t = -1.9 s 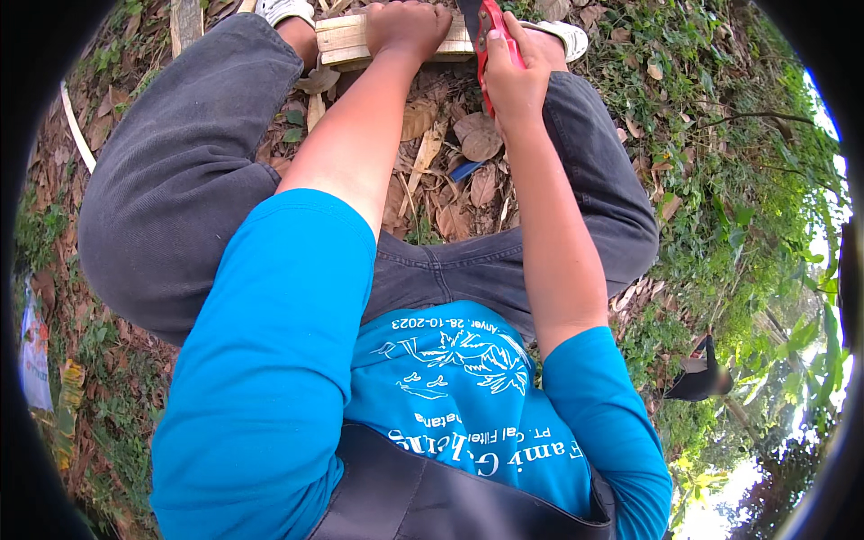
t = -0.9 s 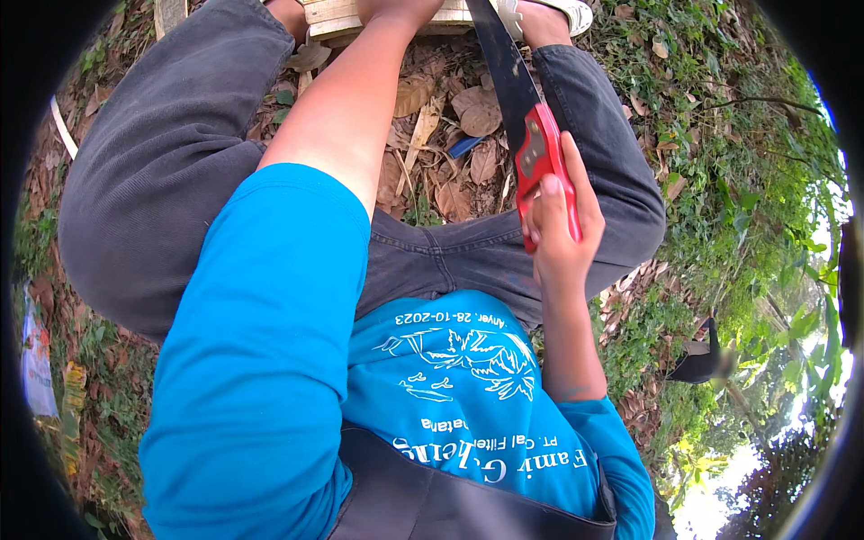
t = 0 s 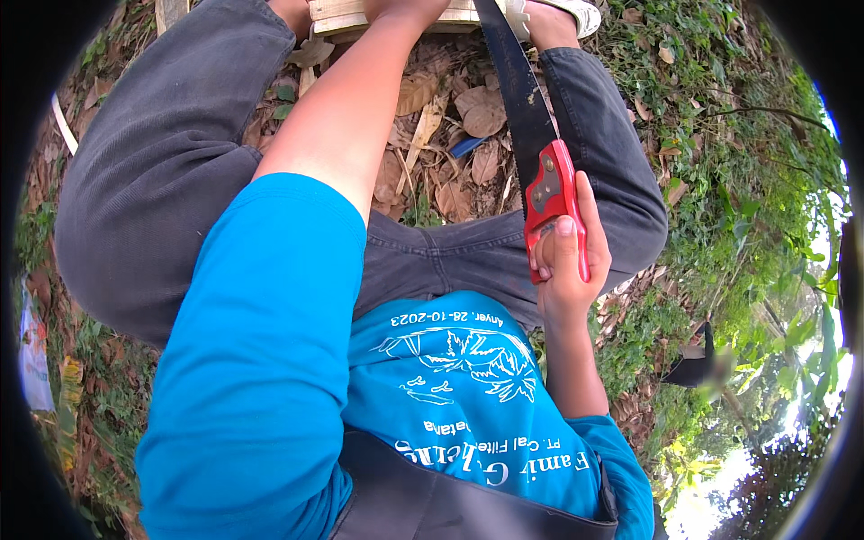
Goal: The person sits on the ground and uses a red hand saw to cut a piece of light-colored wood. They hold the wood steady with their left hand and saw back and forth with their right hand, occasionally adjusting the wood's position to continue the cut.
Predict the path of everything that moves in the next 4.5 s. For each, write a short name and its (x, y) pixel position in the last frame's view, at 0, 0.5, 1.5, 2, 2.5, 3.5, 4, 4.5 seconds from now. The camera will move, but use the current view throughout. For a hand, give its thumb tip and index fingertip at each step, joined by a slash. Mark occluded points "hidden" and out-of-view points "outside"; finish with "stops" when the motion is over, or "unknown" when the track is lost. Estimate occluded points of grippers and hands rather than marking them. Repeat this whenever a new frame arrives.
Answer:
hand saw with red handle: (533, 132) (497, 7) (527, 79) outside outside outside (526, 37) (511, 49)
light-colored block of wood: (402, 11) (402, 6) (407, 5) (402, 15) (398, 9) (406, 7) outside (423, 3)
left hand: outside outside outside outside outside outside (396, 24)/outside outside
right hand: (563, 211)/(566, 172) (507, 35)/(517, 17) (551, 143)/(558, 112) (503, 8)/outside (488, 18)/outside (503, 50)/(515, 31) (534, 110)/(542, 82) (487, 94)/(508, 62)

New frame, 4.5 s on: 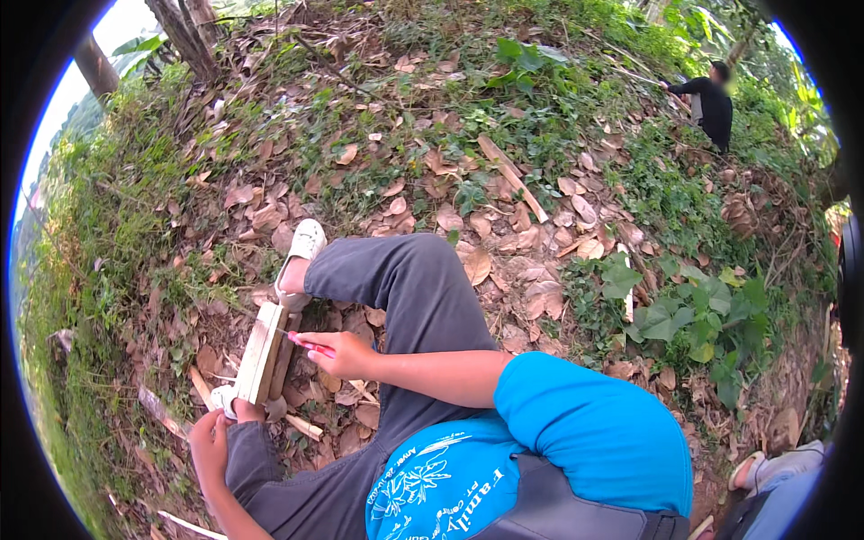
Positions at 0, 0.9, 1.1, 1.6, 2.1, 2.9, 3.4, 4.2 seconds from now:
left hand: (221, 419)/(221, 416) (391, 530)/(341, 535) (389, 537)/outside (393, 534)/outside (396, 534)/(357, 537) outside/(261, 521) (287, 357)/(252, 335) (286, 356)/(258, 335)
right hand: (310, 356)/(297, 335) (328, 353)/(307, 331) (317, 362)/(295, 341) (329, 354)/(307, 329) (326, 353)/(305, 330) (325, 347)/(307, 326) (336, 356)/(316, 331) (317, 362)/(300, 338)

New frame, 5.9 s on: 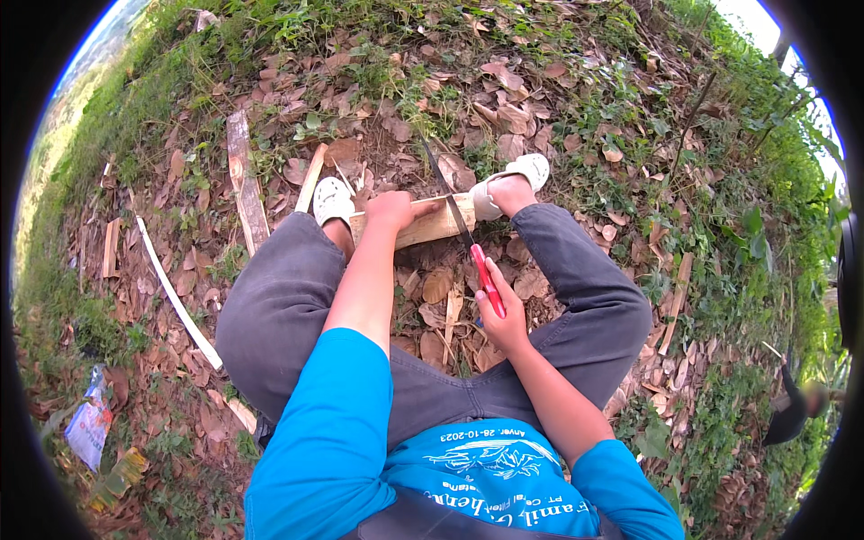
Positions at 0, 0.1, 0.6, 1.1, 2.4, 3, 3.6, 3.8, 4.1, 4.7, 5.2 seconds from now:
hand saw with red handle: (464, 232) (464, 232) (457, 236) (456, 235) (464, 227) (461, 226) (459, 225) (459, 220) (458, 218) (453, 210) (462, 219)
left hand: (438, 208)/(404, 208) (438, 208)/(404, 207) (436, 220)/(404, 214) (433, 219)/(400, 214) (429, 245)/(416, 200) (426, 243)/(415, 199) (431, 240)/(415, 194) stops
right hand: (480, 292)/(490, 258) (480, 290)/(491, 256) (471, 287)/(479, 251) (467, 291)/(478, 254) (477, 274)/(484, 242) (475, 278)/(482, 245) (476, 277)/(481, 243) (476, 271)/(480, 238) (476, 264)/(479, 230) (469, 248)/(472, 219) (482, 260)/(489, 229)

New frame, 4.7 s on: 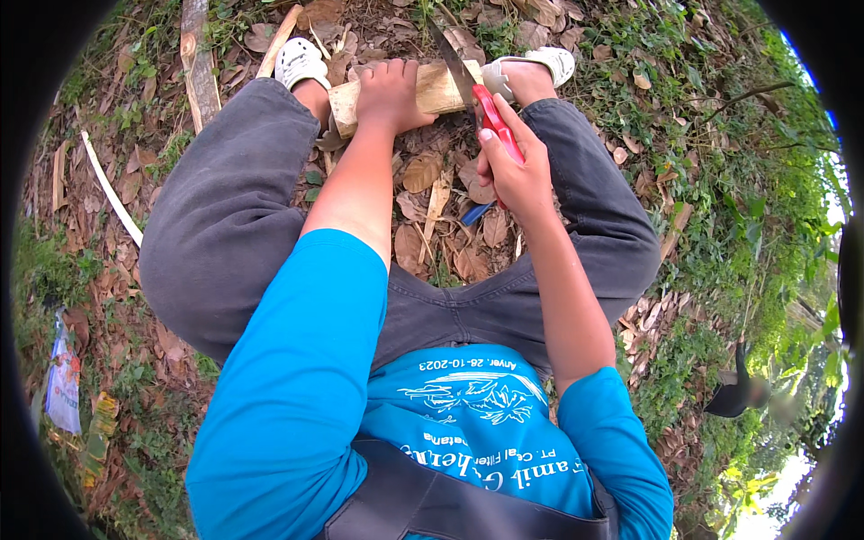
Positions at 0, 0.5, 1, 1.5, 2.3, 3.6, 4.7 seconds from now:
hand saw with red handle: (468, 88) (475, 100) (478, 103) (475, 104) (476, 100) (475, 96) (464, 66)
right hand: (482, 137)/(488, 103) (494, 154)/(505, 119) (492, 164)/(508, 117) (477, 174)/(504, 120) (481, 155)/(496, 116) (473, 148)/(489, 106) (471, 111)/(483, 78)

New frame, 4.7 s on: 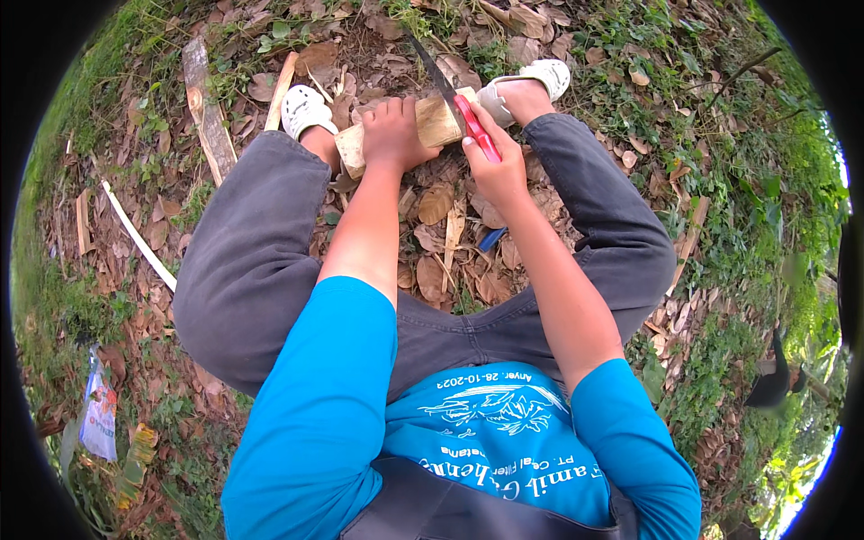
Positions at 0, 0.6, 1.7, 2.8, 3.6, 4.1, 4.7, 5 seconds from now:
hand saw with red handle: (452, 99) (507, 182) (508, 187) (503, 181) (519, 195) (520, 197) (506, 207) (499, 207)
left hand: (432, 149)/(409, 102) (432, 145)/(407, 97) (432, 144)/(407, 96) (431, 138)/(401, 96) (430, 152)/(417, 96) (392, 146)/(421, 103) stops
right hand: (466, 142)/(472, 107) (547, 259)/(553, 210) (548, 257)/(553, 212) (541, 244)/(543, 205) (564, 265)/(566, 221) (560, 264)/(563, 221) (537, 278)/(544, 234) (525, 283)/(535, 238)

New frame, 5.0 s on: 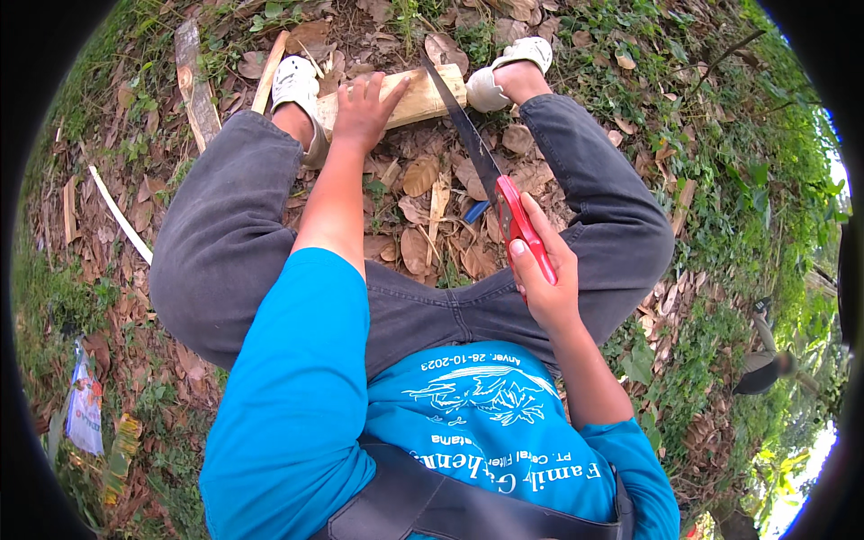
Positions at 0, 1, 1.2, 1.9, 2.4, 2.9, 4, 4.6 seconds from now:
hand saw with red handle: (487, 167) (491, 146) (485, 110) (456, 97) (465, 106) (467, 122) (493, 150) (488, 149)
left hand: (377, 119)/(409, 76) (430, 114)/(395, 71) (431, 117)/(397, 75) (433, 116)/(397, 78) (432, 116)/(397, 75) (431, 125)/(406, 79) (409, 68)/(387, 76) (409, 69)/(389, 75)
right hand: (514, 243)/(524, 200) (533, 215)/(539, 174) (516, 172)/(523, 134) (486, 145)/(493, 111) (490, 158)/(498, 124) (491, 185)/(501, 149) (528, 224)/(534, 178) (519, 214)/(526, 174)

